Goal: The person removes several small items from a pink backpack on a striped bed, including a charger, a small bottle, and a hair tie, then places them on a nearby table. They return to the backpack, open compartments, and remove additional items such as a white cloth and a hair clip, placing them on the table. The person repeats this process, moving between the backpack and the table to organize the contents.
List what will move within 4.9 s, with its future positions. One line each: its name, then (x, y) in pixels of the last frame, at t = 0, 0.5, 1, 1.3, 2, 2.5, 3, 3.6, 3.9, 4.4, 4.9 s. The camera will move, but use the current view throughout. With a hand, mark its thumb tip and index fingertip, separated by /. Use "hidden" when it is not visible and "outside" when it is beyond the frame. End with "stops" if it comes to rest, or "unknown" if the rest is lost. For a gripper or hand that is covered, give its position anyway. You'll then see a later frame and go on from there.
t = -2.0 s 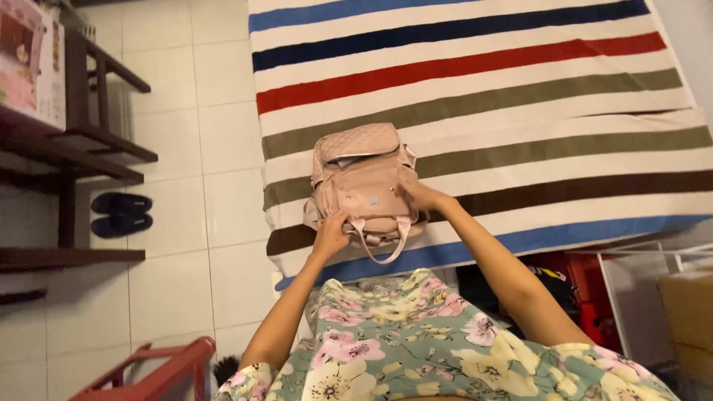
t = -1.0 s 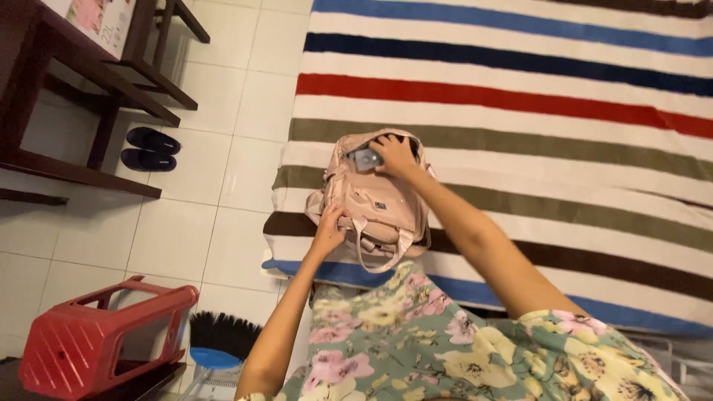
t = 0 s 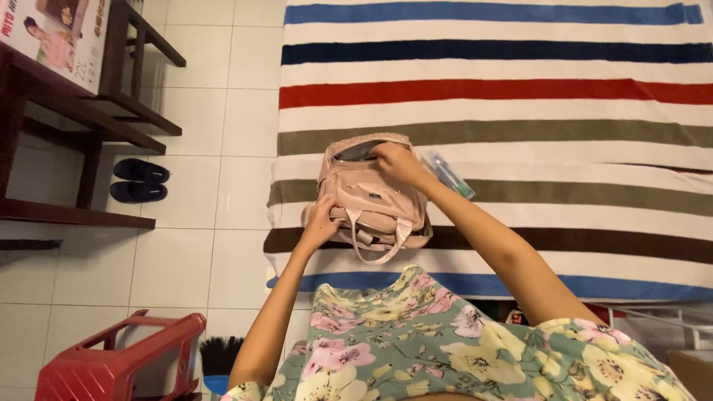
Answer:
white item in plastic sleeve: hidden hidden (389, 134) (475, 130) (445, 182) stops
white earbud case with strap: hidden hidden hidden hidden hidden hidden hidden (441, 121) (446, 155) (451, 145) (451, 145)
left hand: (340, 220)/(343, 208) (343, 226)/(345, 214) (340, 212)/(341, 201) (339, 211)/(340, 200) (338, 210)/(340, 199) (338, 206)/(339, 194) (339, 206)/(337, 195) (338, 203)/(337, 193) (337, 203)/(336, 191) (339, 206)/(342, 192) (333, 211)/(339, 197)
right hand: (378, 160)/(370, 152) (366, 165)/(365, 154) (398, 161)/(392, 136) (462, 140)/(473, 121) (403, 158)/(396, 152) (382, 156)/(370, 145) (352, 162)/(364, 162) (433, 137)/(426, 121) (439, 158)/(446, 148) (367, 158)/(365, 160) (346, 155)/(346, 163)

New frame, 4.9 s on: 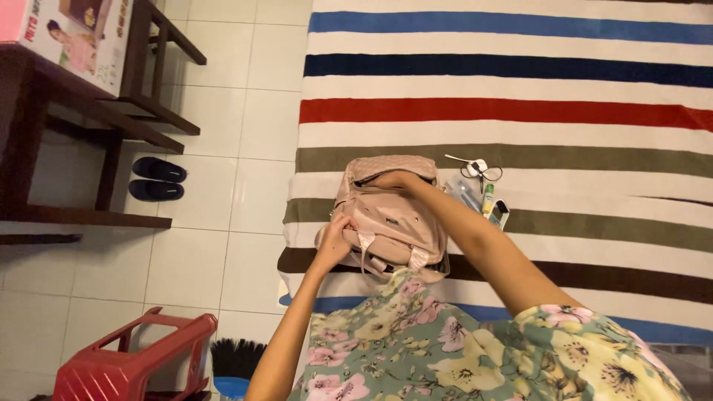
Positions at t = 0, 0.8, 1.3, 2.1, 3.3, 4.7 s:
pink backpack: (390, 216) (384, 233) (381, 241) stops
small bundled black cable: hidden (451, 199) (436, 231) (389, 218) (437, 187) (417, 229)
looped black cable: (482, 173) (482, 173) (482, 173) (482, 173) (460, 190) (428, 209)
left hand: (349, 242)/(356, 229) (353, 284)/(352, 265) (444, 236)/(441, 225) (392, 218)/(391, 212) (439, 192)/(445, 188) (415, 212)/(417, 208)
right hand: (366, 182)/(365, 188) (451, 205)/(449, 190) (436, 249)/(455, 216) (482, 210)/(483, 199) (454, 210)/(472, 182) (445, 244)/(446, 243)

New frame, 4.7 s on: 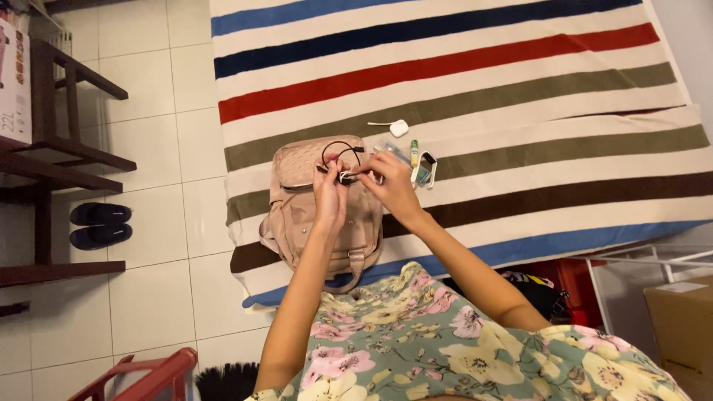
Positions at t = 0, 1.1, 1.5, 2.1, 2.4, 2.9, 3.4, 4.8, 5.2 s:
small bundled black cable: (338, 176) (339, 180) (336, 172) (341, 175) (328, 166) (333, 167) (330, 150) (344, 178) (304, 153)
looped black cable: (341, 154) (356, 158) (348, 163) (361, 164) (351, 156) (357, 169) (345, 143) (388, 129) (341, 152)
left hand: (331, 161)/(332, 156) (342, 165)/(347, 160) (354, 164)/(353, 160) (361, 172)/(360, 169) (344, 158)/(354, 158) (354, 157)/(362, 161) (340, 146)/(346, 149) (361, 179)/(363, 182) (319, 145)/(325, 154)
right hand: (355, 175)/(355, 173) (366, 163)/(365, 158) (354, 174)/(352, 169) (369, 166)/(369, 168) (395, 179)/(398, 185) (357, 154)/(355, 144) (370, 148)/(359, 147) (413, 106)/(421, 83) (360, 164)/(354, 150)

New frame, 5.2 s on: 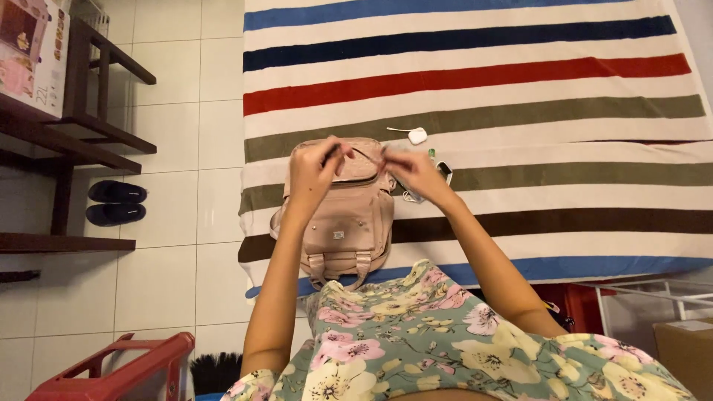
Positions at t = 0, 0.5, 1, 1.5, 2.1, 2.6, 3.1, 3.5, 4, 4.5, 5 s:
small bundled black cable: (331, 155) (349, 168) (353, 164) (351, 164) (352, 165) (353, 156) (349, 162) (349, 166) (356, 180) (346, 199) (347, 202)
looped black cable: (365, 157) (390, 137) (372, 171) (383, 165) (374, 158) (381, 150) (382, 148) (378, 147) (367, 170) (353, 191) (353, 194)
left hand: (346, 148)/(351, 157) (361, 160)/(370, 173) (369, 168)/(364, 168) (378, 161)/(377, 156) (375, 162)/(369, 150) (372, 158)/(370, 137) (347, 146)/(360, 143) (346, 150)/(365, 141) (359, 162)/(373, 153) (349, 187)/(350, 184) (348, 189)/(349, 187)
right hand: (382, 171)/(377, 156) (421, 133)/(406, 114) (373, 184)/(364, 172) (398, 152)/(387, 163) (385, 150)/(376, 155) (399, 139)/(391, 150) (400, 139)/(391, 151) (383, 150)/(381, 148) (401, 169)/(392, 161) (422, 188)/(421, 176) (401, 197)/(411, 188)

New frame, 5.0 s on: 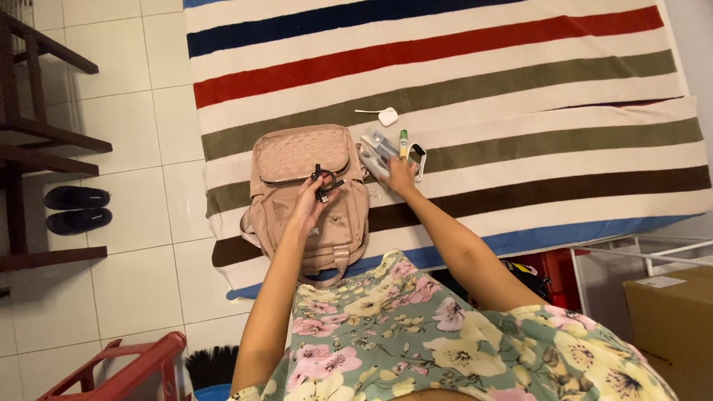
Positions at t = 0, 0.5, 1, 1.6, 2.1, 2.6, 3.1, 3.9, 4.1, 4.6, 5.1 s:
clear toothbrush package: (384, 145) (384, 145) (384, 145) (382, 144) (383, 134) (348, 161) (347, 168) (341, 173) (331, 170) (319, 167) (314, 161)
white item in plastic sleeve: (375, 166) (384, 150) (351, 160) (314, 169) (313, 170) (320, 173) (323, 181) (318, 177) (311, 176) (301, 169) (296, 158)
small green bottle: (403, 144) (403, 144) (403, 144) (403, 144) (403, 144) (403, 144) (403, 144) (403, 144) (403, 144) (403, 144) (402, 129)
small bundled black cable: (321, 189) (339, 177) (325, 175) (302, 186) (302, 182) (309, 176) (313, 176) (308, 176) (299, 177) (287, 176) (283, 171)
looped black cable: (326, 180) (344, 168) (327, 165) (300, 174) (302, 169) (308, 164) (318, 170) (320, 172) (312, 172) (298, 171) (296, 166)
left hand: (321, 176)/(321, 173) (340, 164)/(343, 161) (319, 164)/(323, 165) (297, 163)/(305, 168) (304, 168)/(299, 158) (313, 163)/(306, 152) (325, 168)/(312, 159) (337, 172)/(312, 165) (327, 168)/(303, 162) (317, 166)/(292, 162) (312, 159)/(287, 157)
right hand: (378, 177)/(388, 166) (391, 155)/(386, 150) (346, 181)/(359, 162) (384, 161)/(387, 137) (374, 151)/(394, 135) (346, 167)/(358, 151) (348, 173)/(360, 163) (401, 141)/(393, 146) (425, 151)/(439, 138) (408, 156)/(422, 149) (397, 149)/(410, 139)

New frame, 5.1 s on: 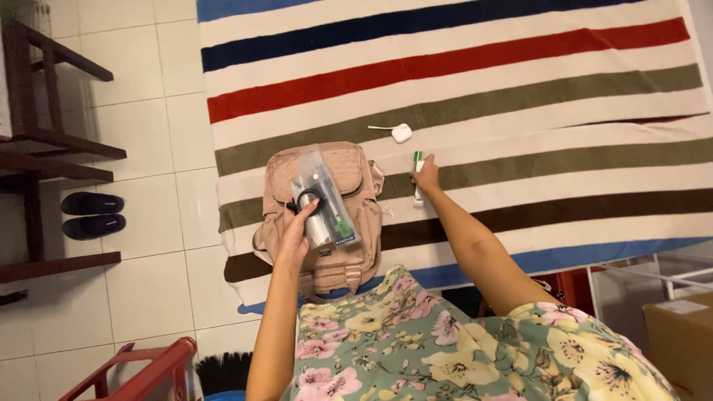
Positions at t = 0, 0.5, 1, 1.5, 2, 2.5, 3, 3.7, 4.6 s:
clear toothbrush package: (328, 197) (322, 207) (313, 219) (236, 280) (78, 386) outside outside outside outside
white item in plastic sleeve: (312, 215) (305, 223) (295, 237) (219, 299) outside outside outside outside outside
white-strapped smartwatch: (420, 183) (410, 171) (398, 159) (314, 258) (115, 368) outside outside outside outside
small green bottle: (418, 163) (402, 130) (394, 137) (175, 368) outside outside outside outside outside
white earbud case with strap: (401, 133) (407, 134) (390, 139) (293, 228) (111, 331) outside outside outside outside
small bundled black cable: (296, 206) (288, 217) (278, 229) (197, 295) outside outside outside outside outside
looped black cable: (309, 200) (301, 211) (290, 224) (212, 285) outside outside outside outside outside
left hand: (326, 196)/(299, 190) (314, 199)/(288, 200) (301, 219)/(283, 212) (222, 284)/(211, 272) (58, 400)/(56, 388) outside outside outside outside
right hand: (410, 172)/(423, 161) (404, 141)/(407, 126) (383, 143)/(402, 129) (309, 207)/(305, 203) (121, 301)/(119, 299) outside outside outside outside

